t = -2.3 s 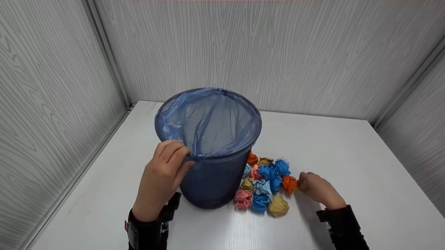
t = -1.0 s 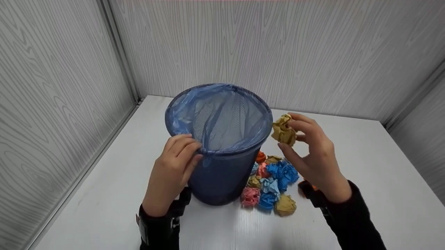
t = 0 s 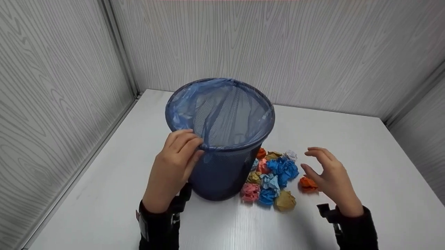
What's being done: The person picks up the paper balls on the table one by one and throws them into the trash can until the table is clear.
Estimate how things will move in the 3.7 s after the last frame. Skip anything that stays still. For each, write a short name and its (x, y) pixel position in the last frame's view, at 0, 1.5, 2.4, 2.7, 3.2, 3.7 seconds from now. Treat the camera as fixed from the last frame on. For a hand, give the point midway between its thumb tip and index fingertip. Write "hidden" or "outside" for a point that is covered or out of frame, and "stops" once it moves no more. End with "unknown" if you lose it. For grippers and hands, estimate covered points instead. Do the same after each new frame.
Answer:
orange paper ball: (308, 184) (307, 186) (302, 173) (300, 171) (297, 153) (294, 127)

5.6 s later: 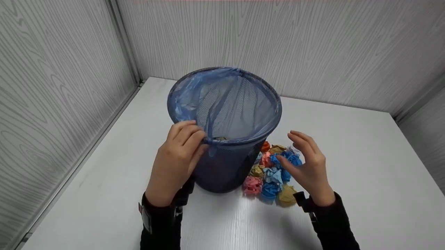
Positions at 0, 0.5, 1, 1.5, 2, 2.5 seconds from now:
smooth yellow-tan paper ball: (286, 196) (286, 196) (287, 195) (287, 197) (297, 175) (284, 153)

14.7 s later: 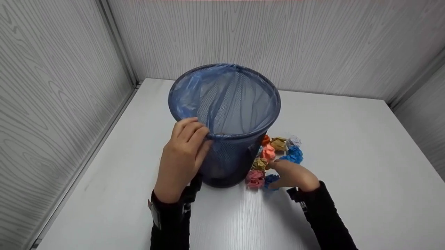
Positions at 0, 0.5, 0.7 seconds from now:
bright blue paper ball: hidden (274, 177) (279, 159)

